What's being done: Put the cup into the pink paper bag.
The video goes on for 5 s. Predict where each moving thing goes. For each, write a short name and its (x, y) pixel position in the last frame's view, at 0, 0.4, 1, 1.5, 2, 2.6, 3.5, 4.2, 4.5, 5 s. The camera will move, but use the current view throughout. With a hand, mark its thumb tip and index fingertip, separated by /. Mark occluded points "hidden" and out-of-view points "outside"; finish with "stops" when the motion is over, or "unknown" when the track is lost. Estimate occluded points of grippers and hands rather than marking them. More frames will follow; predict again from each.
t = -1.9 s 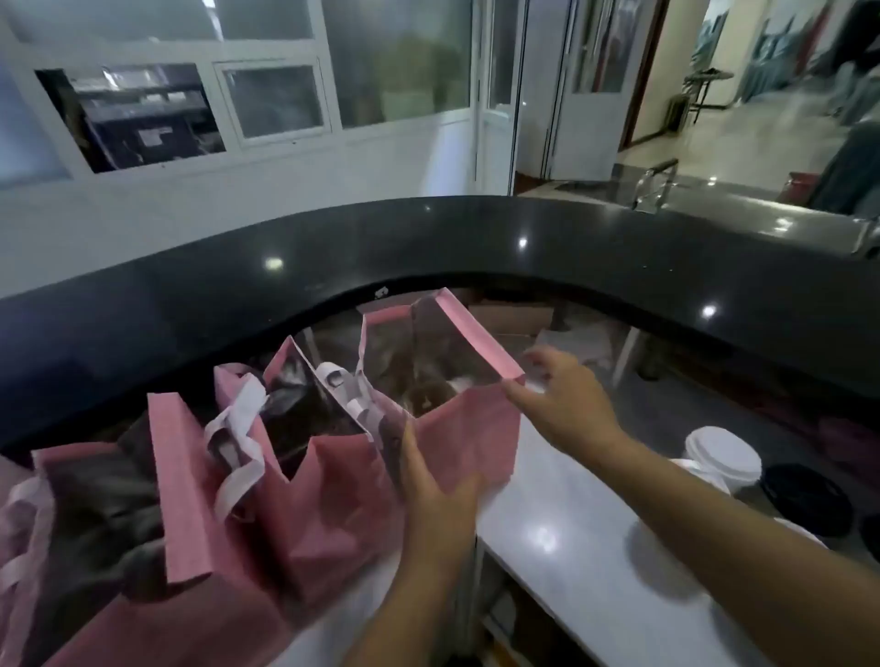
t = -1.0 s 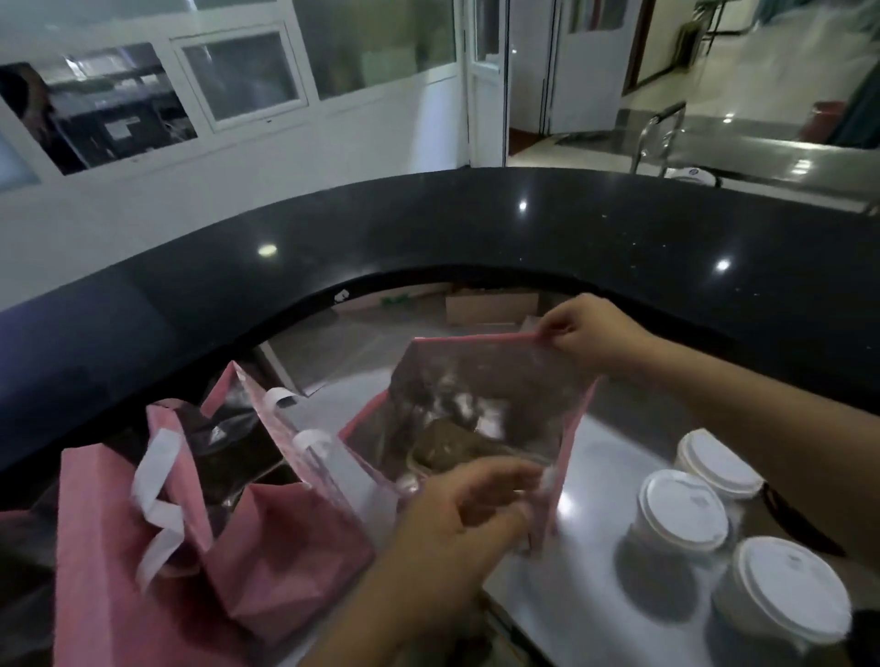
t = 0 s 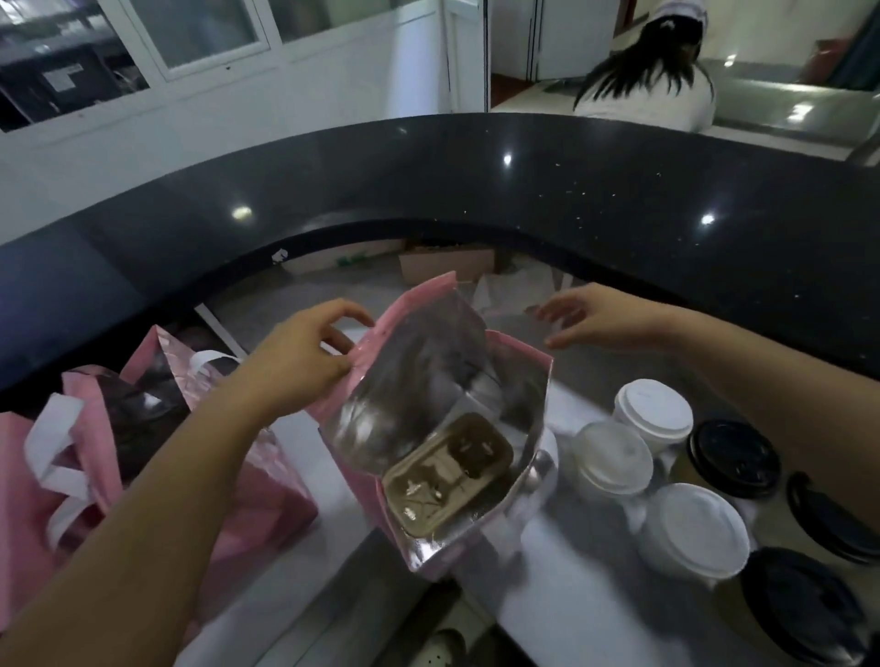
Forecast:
pink paper bag with cat print: (440, 433) (460, 445) (479, 446) (517, 455) (539, 456) (546, 460) (536, 466) (486, 460) (452, 456) (456, 448)
white lidded cup: (650, 417) (658, 426) (635, 393) (435, 364) (441, 422) (450, 424) (448, 429) (462, 416) stops
left hand: (355, 359)/(381, 325) (358, 413)/(379, 375) (353, 450)/(362, 413) (364, 464)/(362, 416) (346, 466)/(340, 413) (343, 460)/(336, 408) (366, 456)/(368, 405) (409, 431)/(413, 387) (411, 444)/(412, 393) (419, 484)/(422, 417)
right hand: (542, 343)/(532, 315) (670, 433)/(614, 387) (635, 429)/(616, 351) (452, 437)/(406, 305) (441, 444)/(416, 375) (458, 431)/(428, 387) (457, 441)/(421, 395) (616, 446)/(609, 383) (604, 494)/(587, 414) (599, 483)/(584, 414)

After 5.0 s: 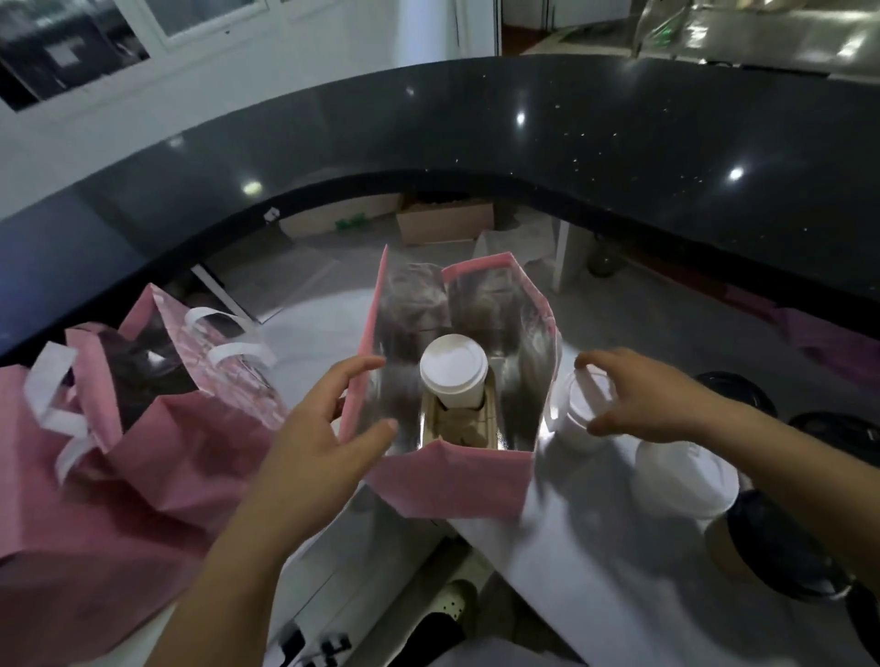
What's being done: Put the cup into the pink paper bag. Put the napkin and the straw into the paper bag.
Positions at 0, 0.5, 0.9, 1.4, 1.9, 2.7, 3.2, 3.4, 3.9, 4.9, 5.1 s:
pink paper bag with cat print: (457, 406) (488, 391) (517, 378) (531, 381) (533, 396) (519, 402) (431, 389) stops
white lidded cup: (583, 406) (494, 270) (409, 404) (428, 432) (432, 438) (447, 419) (447, 419) (447, 419) hidden hidden hidden
right hand: (585, 428)/(573, 361) (510, 344)/(512, 204) (416, 435)/(392, 352) (443, 449)/(420, 386) (442, 458)/(417, 399) (408, 387)/(421, 350) outside outside outside outside outside

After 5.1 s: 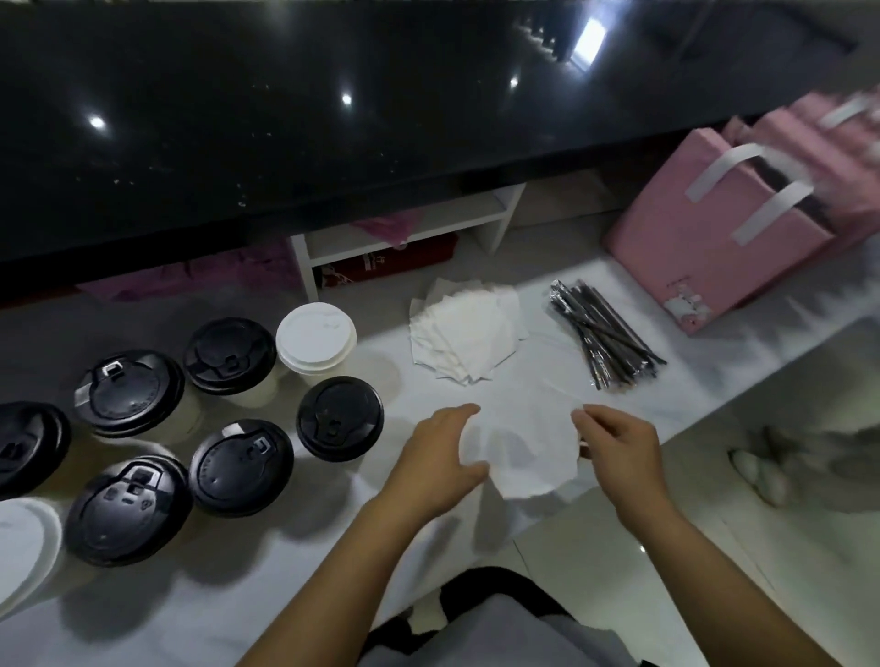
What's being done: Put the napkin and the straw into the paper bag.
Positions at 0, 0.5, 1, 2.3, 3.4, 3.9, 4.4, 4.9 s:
white paper napkin: (529, 443) (562, 366) (570, 387) (548, 351) (622, 379) (610, 384) (559, 394) (569, 396)
left hand: (488, 461)/(478, 401) (582, 409)/(550, 372) (566, 373)/(567, 366) (580, 324)/(609, 309) (631, 352)/(657, 278) (625, 367)/(617, 345) (562, 374)/(573, 368) (571, 375)/(575, 370)
right hand: (570, 414)/(573, 435) (610, 349)/(608, 351) (632, 304)/(639, 304) (602, 318)/(592, 322) (623, 336)/(620, 350) (625, 353)/(623, 357) (620, 330)/(614, 319) (629, 326)/(622, 325)

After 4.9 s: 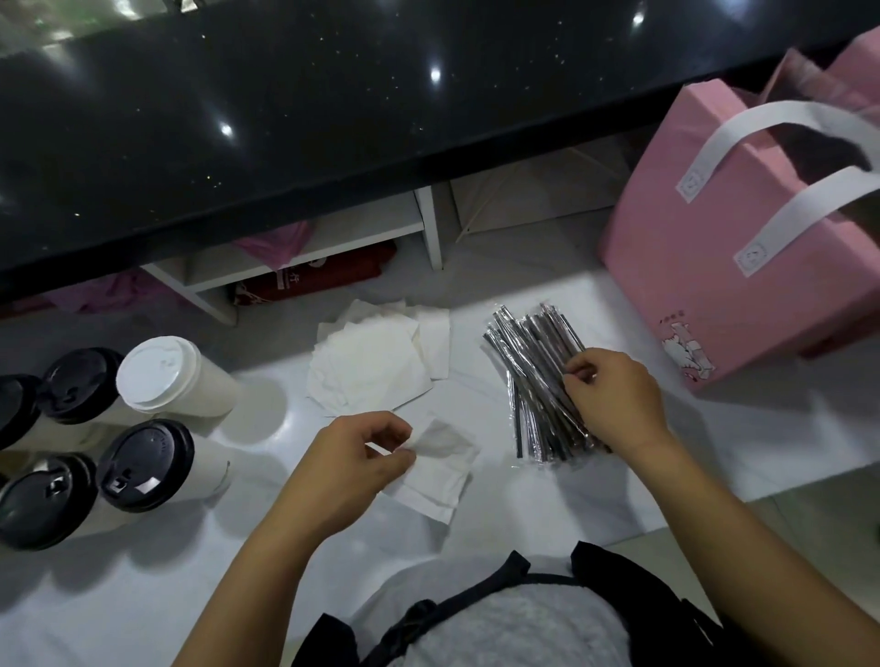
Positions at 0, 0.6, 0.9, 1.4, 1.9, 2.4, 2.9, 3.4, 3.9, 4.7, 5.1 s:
white paper napkin: (435, 470) (437, 465) (437, 448) (441, 457) (451, 445) (417, 479) (178, 590) outside hidden outside outside
wrapped black straws: (557, 364) (556, 362) (553, 371) (451, 434) (455, 443) (404, 477) (175, 596) outside outside outside outside
left hand: (414, 451)/(413, 447) (414, 445)/(418, 438) (414, 435)/(422, 421) (426, 435)/(430, 433) (419, 462)/(451, 425) (395, 456)/(394, 444) (141, 601)/(134, 586) outside outside outside outside
right hand: (571, 377)/(562, 375) (559, 378)/(563, 377) (548, 380)/(551, 374) (457, 463)/(461, 446) (450, 466)/(447, 376) (423, 488)/(404, 461) (176, 611)/(179, 606) outside outside outside outside

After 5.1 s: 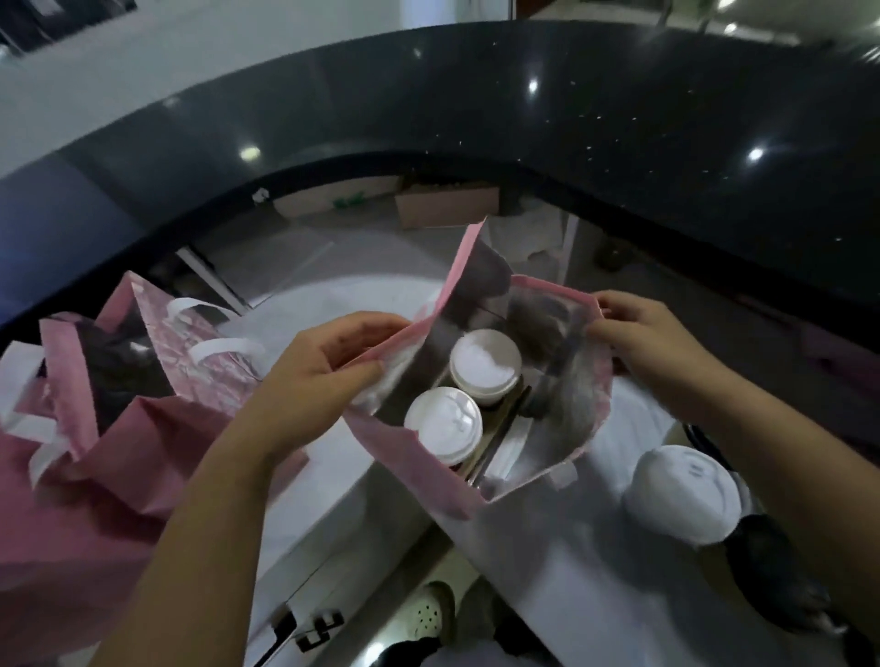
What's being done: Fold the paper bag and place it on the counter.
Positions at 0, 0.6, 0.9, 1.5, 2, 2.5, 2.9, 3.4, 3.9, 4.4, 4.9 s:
pink paper bag with cat print: (481, 378) (477, 428) (477, 446) (482, 450) (470, 449) (484, 457) (498, 479) (503, 486) (495, 483) (493, 461) (493, 474)
left hand: (381, 366)/(414, 326) (339, 524)/(343, 398) (349, 518)/(334, 396) (346, 512)/(351, 388) (322, 463)/(372, 392) (373, 400)/(395, 381) (409, 366)/(417, 351) (406, 369)/(418, 350) (388, 381)/(411, 352) (385, 394)/(395, 385) (464, 426)/(478, 419)
right hand: (579, 331)/(562, 319) (550, 540)/(517, 473) (519, 602)/(479, 529) (452, 561)/(507, 460) (513, 505)/(521, 442) (561, 434)/(546, 407) (573, 402)/(572, 384) (600, 411)/(589, 378) (602, 445)/(594, 390) (597, 456)/(569, 431) (485, 439)/(492, 447)

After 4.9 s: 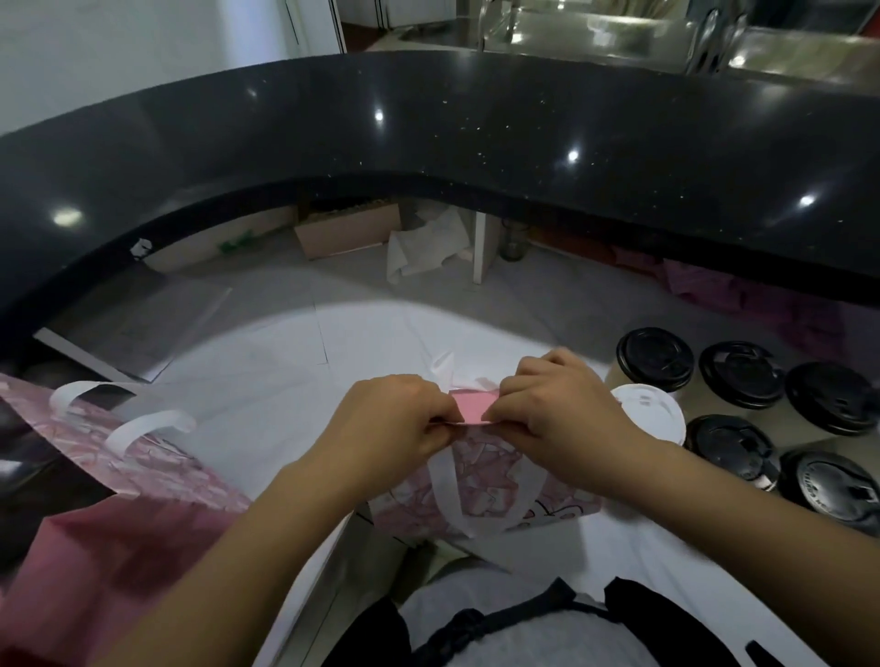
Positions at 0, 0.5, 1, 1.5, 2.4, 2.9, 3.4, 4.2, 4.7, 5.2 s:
pink paper bag with cat print: (478, 468) (483, 464) (476, 492) (469, 419) (489, 425) (466, 453) (476, 551) outside outside outside
left hand: (464, 419)/(471, 410) (388, 457)/(409, 441) (356, 472)/(358, 453) (375, 496)/(375, 486) (408, 449)/(426, 445) (397, 474)/(437, 485) (392, 564)/(437, 565) outside outside outside
right hand: (487, 424)/(492, 430) (567, 420)/(563, 421) (568, 406)/(548, 405) (526, 301)/(509, 297) (547, 457)/(534, 440) (547, 484)/(507, 481) (568, 626)/(515, 590) unknown

